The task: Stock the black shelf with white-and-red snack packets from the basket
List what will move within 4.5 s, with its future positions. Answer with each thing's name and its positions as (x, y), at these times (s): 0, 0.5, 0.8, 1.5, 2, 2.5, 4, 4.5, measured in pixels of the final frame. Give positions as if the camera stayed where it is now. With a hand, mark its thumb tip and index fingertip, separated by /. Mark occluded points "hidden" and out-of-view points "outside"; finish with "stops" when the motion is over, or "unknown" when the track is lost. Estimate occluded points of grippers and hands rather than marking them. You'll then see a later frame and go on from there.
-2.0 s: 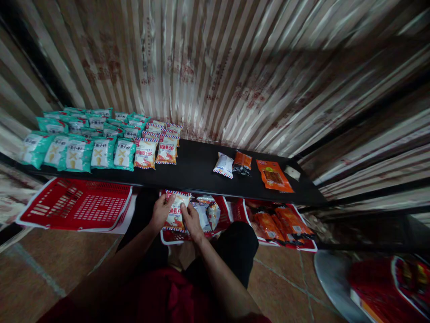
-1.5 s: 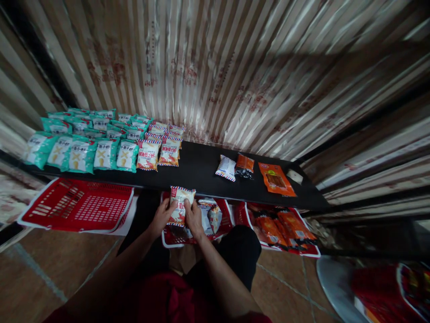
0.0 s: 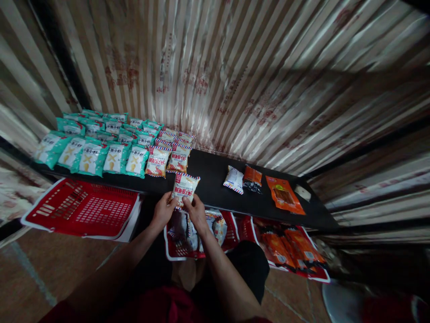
white-and-red snack packet: (184, 190) (184, 181) (184, 177) (183, 167) (182, 167) (183, 166) (180, 165) (179, 165)
left hand: (178, 198)/(176, 193) (175, 199)/(174, 185) (178, 200)/(177, 185) (178, 194)/(179, 181) (178, 191)/(179, 179) (178, 192)/(179, 180) (174, 188)/(177, 178) (168, 186)/(173, 175)
right hand: (185, 198)/(185, 195) (184, 188)/(184, 187) (183, 184)/(184, 184) (182, 175)/(184, 174) (182, 173)/(184, 171) (183, 172)/(189, 168) (179, 173)/(183, 168) (179, 172)/(182, 168)

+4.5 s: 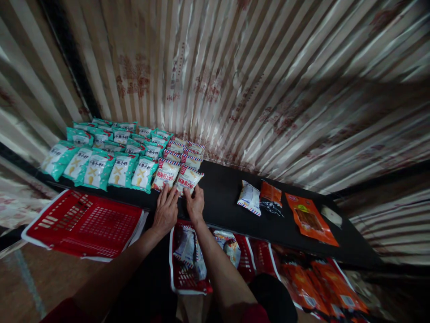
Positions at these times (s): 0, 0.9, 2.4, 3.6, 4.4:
left hand: (175, 205)/(181, 193) (181, 210)/(187, 199) (180, 208)/(188, 197) (183, 191)/(182, 177) (183, 191)/(185, 178)
right hand: (187, 189)/(191, 183) (187, 190)/(192, 184) (194, 187)/(200, 180) unknown

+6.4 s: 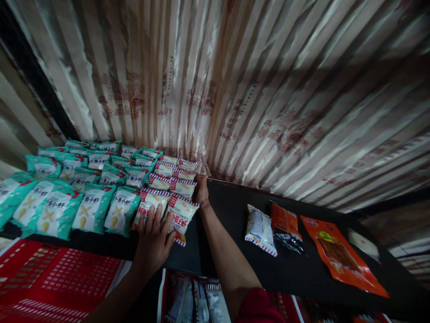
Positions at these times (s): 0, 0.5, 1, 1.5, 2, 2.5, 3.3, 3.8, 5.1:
white-and-red snack packet: hidden hidden hidden hidden hidden hidden hidden (205, 309) outside
left hand: (177, 233)/(173, 214) (176, 232)/(173, 213) (175, 232)/(173, 213) (173, 232)/(172, 214) (171, 235)/(171, 215) (179, 273)/(186, 249) outside/(216, 319) outside/(216, 319) outside

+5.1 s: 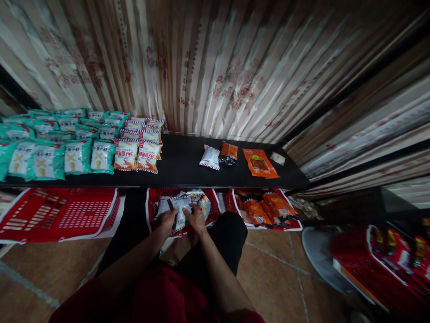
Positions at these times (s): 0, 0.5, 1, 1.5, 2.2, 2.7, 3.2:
white-and-red snack packet: (180, 214) (177, 212) (175, 211) (173, 212) (173, 211) (174, 209) (174, 207)
left hand: (178, 208)/(179, 213) (171, 205)/(177, 208) (167, 206)/(170, 209) (165, 207)/(169, 209) (164, 207)/(169, 210) (164, 207)/(169, 209) (165, 208)/(165, 202)
right hand: (185, 210)/(189, 205) (179, 211)/(185, 204) (178, 211)/(184, 206) (176, 211)/(174, 209) (174, 212)/(176, 210) (174, 212)/(178, 208) (175, 211)/(180, 205)

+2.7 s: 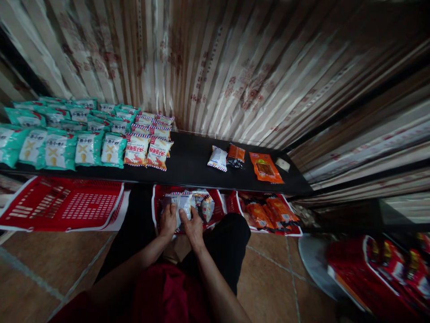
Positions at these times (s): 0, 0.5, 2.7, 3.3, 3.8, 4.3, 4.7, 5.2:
white-and-red snack packet: (181, 207) (181, 205) (176, 202) (175, 201) (176, 204) (178, 203) (181, 203) (181, 189)
left hand: (172, 205)/(175, 207) (173, 206)/(172, 200) (178, 205)/(175, 204) (179, 203)/(177, 203) (177, 200)/(175, 201) (179, 194)/(178, 195) (180, 193)/(179, 193) (177, 176)/(178, 182)
right hand: (183, 210)/(185, 207) (184, 209)/(188, 204) (179, 216)/(181, 202) (176, 217)/(177, 203) (182, 211)/(180, 202) (183, 202)/(190, 192) (183, 203)/(186, 195) (185, 190)/(186, 182)

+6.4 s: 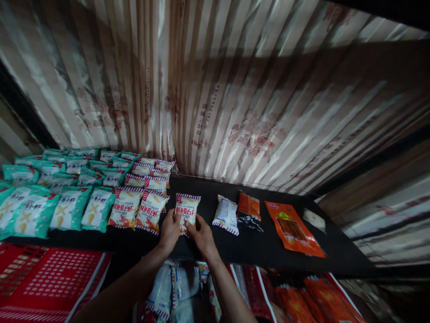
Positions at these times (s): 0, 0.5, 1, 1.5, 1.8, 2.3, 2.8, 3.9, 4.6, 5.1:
white-and-red snack packet: (186, 213) (187, 198) (187, 190) (187, 183) (186, 179) (184, 175) (182, 173) (181, 172) (179, 178) (179, 178)
left hand: (180, 212)/(181, 212) (180, 204)/(179, 199) (181, 209)/(180, 195) (180, 203)/(179, 191) (182, 201)/(180, 188) (183, 194)/(179, 184) (181, 191)/(179, 181) (180, 192)/(179, 182) (186, 235)/(187, 220) (181, 297)/(183, 271)
right hand: (187, 222)/(189, 214) (189, 207)/(191, 202) (189, 198)/(190, 196) (189, 191)/(189, 191) (187, 186)/(187, 186) (186, 181)/(186, 180) (184, 179)/(184, 178) (184, 179)/(188, 177) (191, 216)/(187, 209) (185, 273)/(179, 264)

